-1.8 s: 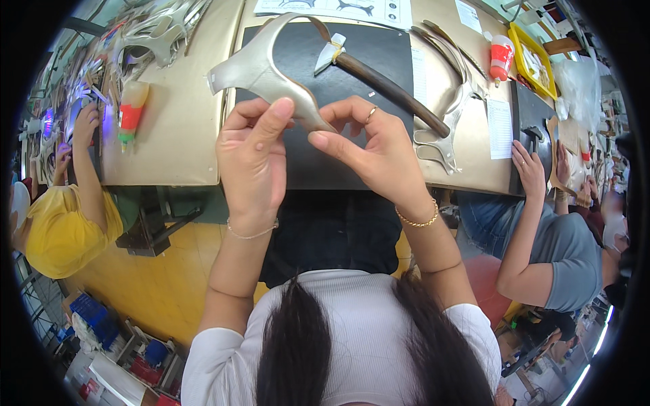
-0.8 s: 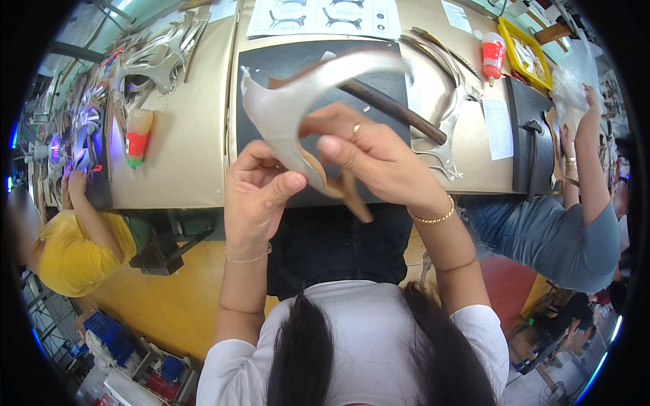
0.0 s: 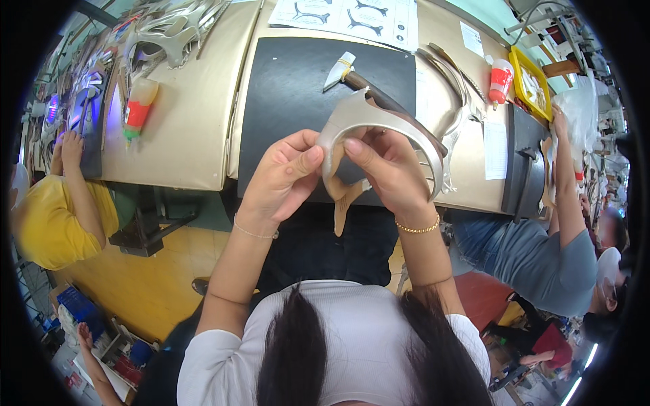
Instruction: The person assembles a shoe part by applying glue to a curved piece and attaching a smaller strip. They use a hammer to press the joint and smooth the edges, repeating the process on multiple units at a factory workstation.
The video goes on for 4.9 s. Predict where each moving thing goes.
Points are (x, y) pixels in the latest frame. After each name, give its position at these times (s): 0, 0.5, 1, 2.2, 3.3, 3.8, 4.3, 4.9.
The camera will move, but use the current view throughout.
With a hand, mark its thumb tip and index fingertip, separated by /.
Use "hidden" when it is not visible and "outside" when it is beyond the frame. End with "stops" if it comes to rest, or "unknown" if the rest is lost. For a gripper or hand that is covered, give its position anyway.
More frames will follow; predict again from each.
curved silver shoe upper with tan lining: (329, 157) (335, 149) (335, 141) (330, 128) (309, 115) (309, 100) (321, 140) (318, 142)
left hand: (313, 148)/(326, 147) (319, 150)/(324, 144) (322, 144)/(323, 137) (321, 136)/(318, 128) (296, 130)/(302, 117) (295, 115)/(295, 105) (317, 181)/(323, 172) (298, 173)/(304, 143)
right hand: (348, 139)/(343, 137) (353, 134)/(345, 129) (348, 127)/(346, 118) (344, 137)/(354, 129) (313, 146)/(321, 122) (337, 124)/(334, 110) (327, 153)/(321, 137) (332, 160)/(322, 138)

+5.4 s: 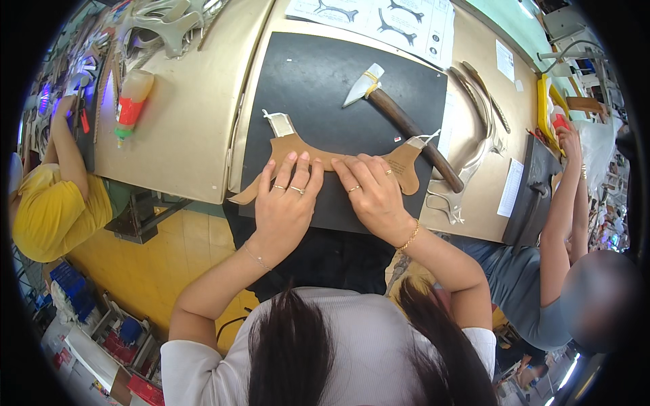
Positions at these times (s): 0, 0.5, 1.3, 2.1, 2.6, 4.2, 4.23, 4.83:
curved silver shoe upper with tan lining: (331, 162) (326, 160) (329, 161) (336, 163) (347, 175) (346, 190) (346, 191) (352, 178)
left hand: (307, 189)/(317, 161) (306, 191)/(313, 159) (328, 267)/(352, 250) (287, 131)/(279, 131) (298, 142)/(296, 136) (295, 158)/(298, 155) (294, 160)/(297, 156) (287, 158)/(293, 157)
right hand: (349, 183)/(341, 158) (341, 179)/(329, 152) (341, 178)/(331, 154) (295, 152)/(298, 139) (305, 166)/(309, 150) (308, 182)/(308, 175) (307, 183)/(307, 177) (304, 176)/(292, 169)

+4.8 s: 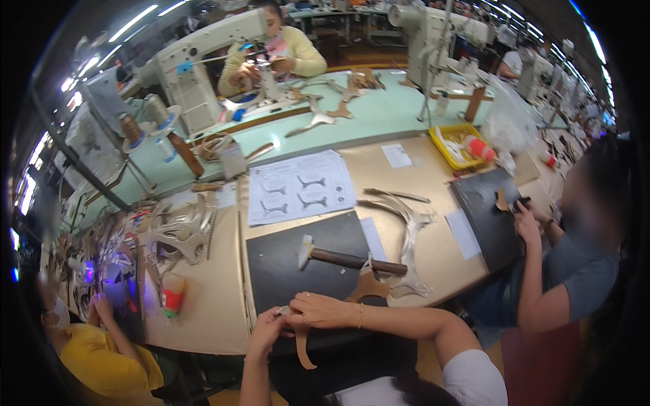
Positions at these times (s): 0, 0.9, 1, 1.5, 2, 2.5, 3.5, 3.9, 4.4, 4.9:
curved silver shoe upper with tan lining: (335, 310) (330, 310) (330, 310) (336, 303) (337, 311) (334, 311) (332, 315) (337, 315) (324, 324) (313, 305)
left hand: (288, 314)/(292, 313) (294, 328)/(290, 320) (293, 327)/(291, 320) (293, 316)/(291, 315) (294, 316)/(299, 316) (291, 317)/(293, 317) (300, 318)/(299, 317) (303, 318)/(299, 320) (297, 317)/(295, 318) (293, 303)/(297, 295)
right hand: (299, 320)/(291, 318) (293, 322)/(286, 319) (293, 321)/(287, 318) (297, 326)/(295, 303) (300, 324)/(307, 316) (296, 320)/(302, 314) (303, 321)/(306, 312) (305, 323)/(309, 317) (316, 330)/(320, 319) (303, 294)/(307, 293)

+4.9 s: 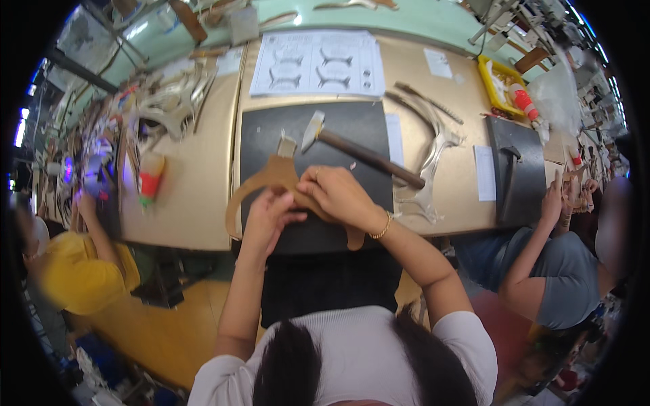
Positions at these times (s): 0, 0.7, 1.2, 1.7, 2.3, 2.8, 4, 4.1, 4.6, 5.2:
curved silver shoe upper with tan lining: (310, 201) (311, 217) (311, 218) (293, 230) (294, 236) (298, 238) stops
hammer with dark wooden handle: (361, 154) (361, 154) (361, 154) (366, 146) (332, 188) (333, 188) (312, 175) (310, 178) (302, 171) (291, 170)
left hand: (287, 195)/(293, 185) (293, 193)/(295, 193) (299, 193)/(303, 191) (296, 215)/(291, 187) (297, 223)/(271, 172) (301, 222)/(266, 172) (303, 225)/(265, 179) (303, 225)/(264, 178) (304, 227)/(268, 180) (302, 223)/(274, 180)
right hand: (301, 185)/(306, 185) (308, 206)/(312, 203) (304, 195)/(308, 199) (343, 140)/(344, 126) (321, 185)/(304, 159) (321, 184)/(303, 162) (299, 171)/(279, 146) (296, 174)/(275, 150) (287, 171)/(267, 145) (280, 167)/(257, 146)

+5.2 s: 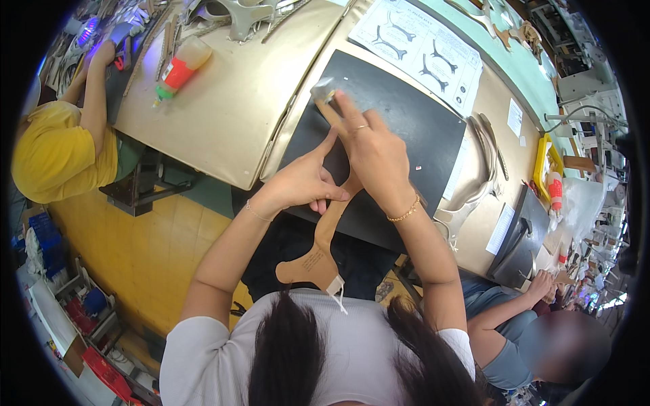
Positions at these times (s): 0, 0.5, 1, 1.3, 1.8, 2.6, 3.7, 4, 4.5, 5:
curved silver shoe upper with tan lining: (333, 212) (334, 202) (332, 204) (333, 201) (334, 200) (335, 200) (339, 200) (340, 198) (342, 197) (349, 199)
hammer with dark wooden handle: (364, 140) (380, 151) (391, 171) (392, 172) (401, 189) (406, 213) (396, 213) (394, 218) (388, 209) (390, 219)
left hand: (345, 198)/(326, 135) (340, 195)/(325, 141) (344, 189)/(335, 161) (343, 186)/(335, 167) (344, 185)/(335, 164) (342, 183)/(335, 164) (343, 203)/(326, 184) (349, 192)/(333, 178) (342, 182)/(332, 184) (346, 179)/(337, 180)
right hand: (351, 130)/(340, 95) (361, 146)/(356, 107) (377, 165)/(369, 127) (377, 164)/(371, 130) (387, 178)/(381, 146) (391, 202)/(391, 173) (380, 205)/(376, 174) (378, 207)/(376, 178) (375, 198)/(371, 166) (379, 210)/(374, 182)

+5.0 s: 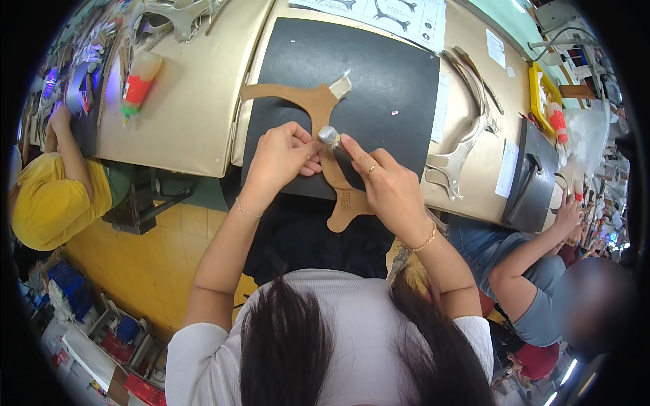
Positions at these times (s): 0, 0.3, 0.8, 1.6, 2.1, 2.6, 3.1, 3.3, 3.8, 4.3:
hammer with dark wooden handle: (373, 174) (376, 172) (374, 175) (381, 183) (397, 191) (393, 196) (384, 183) (362, 172) (356, 168) (366, 176)
left hand: (319, 142)/(311, 146) (318, 141)/(310, 145) (318, 139)/(303, 136) (319, 146)/(315, 128) (331, 155)/(319, 134) (332, 154)/(319, 133) (315, 147)/(301, 130) (315, 147)/(301, 129) (318, 146)/(301, 121) (320, 147)/(302, 121)
right hand: (361, 167)/(347, 138) (363, 164)/(343, 130) (363, 172)/(346, 136) (368, 179)/(357, 144) (383, 189)/(376, 152) (386, 194)/(369, 158) (372, 181)/(359, 144) (354, 168)/(334, 133) (345, 160)/(326, 126) (356, 168)/(336, 135)

